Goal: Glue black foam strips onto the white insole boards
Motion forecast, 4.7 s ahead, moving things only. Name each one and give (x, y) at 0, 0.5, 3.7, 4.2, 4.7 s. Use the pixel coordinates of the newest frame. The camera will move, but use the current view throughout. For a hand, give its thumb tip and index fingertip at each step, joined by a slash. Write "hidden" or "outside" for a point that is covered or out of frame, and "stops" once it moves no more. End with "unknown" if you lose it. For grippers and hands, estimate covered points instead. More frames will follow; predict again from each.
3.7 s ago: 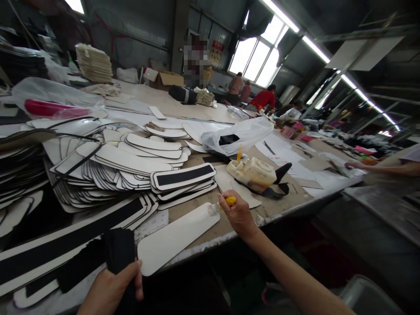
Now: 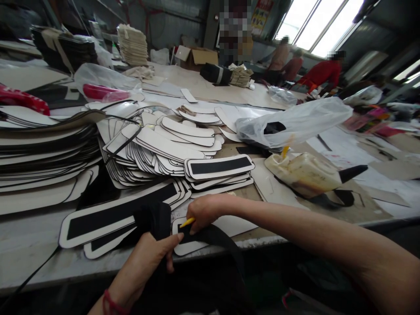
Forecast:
yellow-handled glue brush: (188, 223) (188, 223) (261, 203) (319, 214) (295, 226)
bundle of black foam strips: (156, 223) (160, 222) hidden hidden (128, 244)
white insole board: (215, 231) (215, 231) (212, 226) (241, 221) (220, 241)
black foam strip: (220, 240) (222, 237) (208, 224) (231, 216) (216, 232)
right hand: (193, 235)/(194, 227) (197, 235)/(194, 226) (250, 214)/(256, 211) (305, 194)/(296, 207) (278, 204)/(279, 217)

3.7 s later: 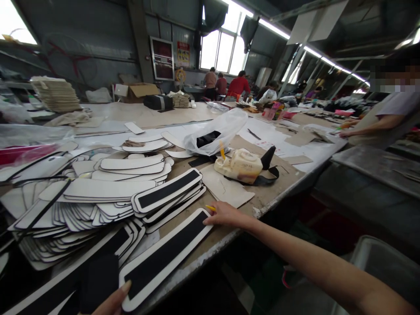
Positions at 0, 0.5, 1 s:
yellow-handled glue brush: (213, 209) (227, 207) (220, 223)
white insole board: (169, 256) (162, 243) (156, 265)
black foam strip: (169, 255) (162, 243) (154, 266)
right hand: (205, 224)/(211, 218) (211, 197)/(217, 207) (202, 212)/(213, 220)

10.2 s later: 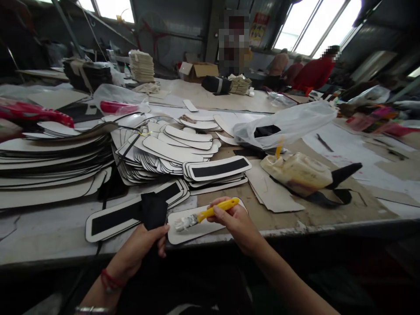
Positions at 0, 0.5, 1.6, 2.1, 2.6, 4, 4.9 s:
yellow-handled glue brush: (207, 214) (243, 206) (171, 232) (199, 222) (222, 213) (222, 214) (238, 198)
bundle of black foam strips: (154, 214) (153, 213) (139, 246) (141, 262) (133, 268) (150, 221) hidden
black foam strip: hidden hidden hidden (181, 234) (222, 236) (200, 228) (198, 225)
left hand: (170, 225)/(161, 246) (170, 224)/(162, 247) (156, 257)/(156, 297) (163, 270)/(170, 287) (160, 274)/(162, 284) (174, 225)/(163, 248) unknown
right hand: (214, 208)/(213, 207) (247, 201)/(247, 200) (144, 252)/(162, 251) (177, 224)/(179, 232) (203, 225)/(215, 228) (222, 226)/(226, 223) (234, 205)/(238, 203)

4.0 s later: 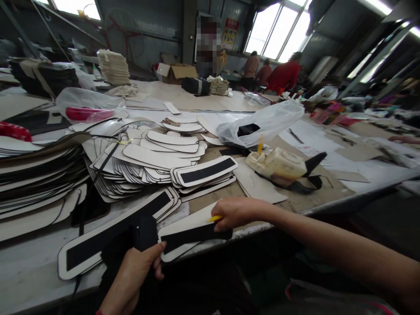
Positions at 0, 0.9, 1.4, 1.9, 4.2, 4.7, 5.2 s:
yellow-handled glue brush: (217, 218) (229, 199) (231, 198) (239, 195) (155, 157) (145, 160) (186, 182)
bundle of black foam strips: (139, 240) hidden hidden hidden hidden hidden (94, 258)
white insole board: (194, 227) (194, 227) (194, 227) (197, 228) (123, 226) stops
black foam strip: (196, 235) (198, 229) (197, 229) (199, 227) (123, 225) stops
white insole board: (154, 157) (154, 157) (154, 157) (154, 157) (149, 156) (157, 150) (172, 167)
right hand: (217, 231)/(221, 227) (226, 206)/(230, 203) (226, 205)/(232, 201) (233, 201)/(242, 205) (146, 170)/(160, 158) (145, 160)/(150, 157) (187, 169)/(189, 175)

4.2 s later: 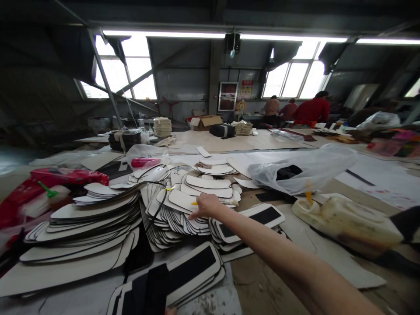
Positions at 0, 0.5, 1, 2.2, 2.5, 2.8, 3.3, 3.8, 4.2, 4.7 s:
yellow-handled glue brush: (196, 204) (186, 206) (234, 242) (321, 298) (319, 294) (315, 290) outside outside (321, 294) outside
white insole board: (190, 202) (196, 195) (217, 222) outside outside outside outside stops
right hand: (188, 218)/(199, 204) (187, 206)/(190, 202) (235, 227)/(235, 233) (312, 298)/(320, 302) (310, 296)/(319, 299) (305, 293)/(312, 294) (317, 298)/(297, 313) (262, 298)/(268, 304) (313, 284)/(320, 290) outside

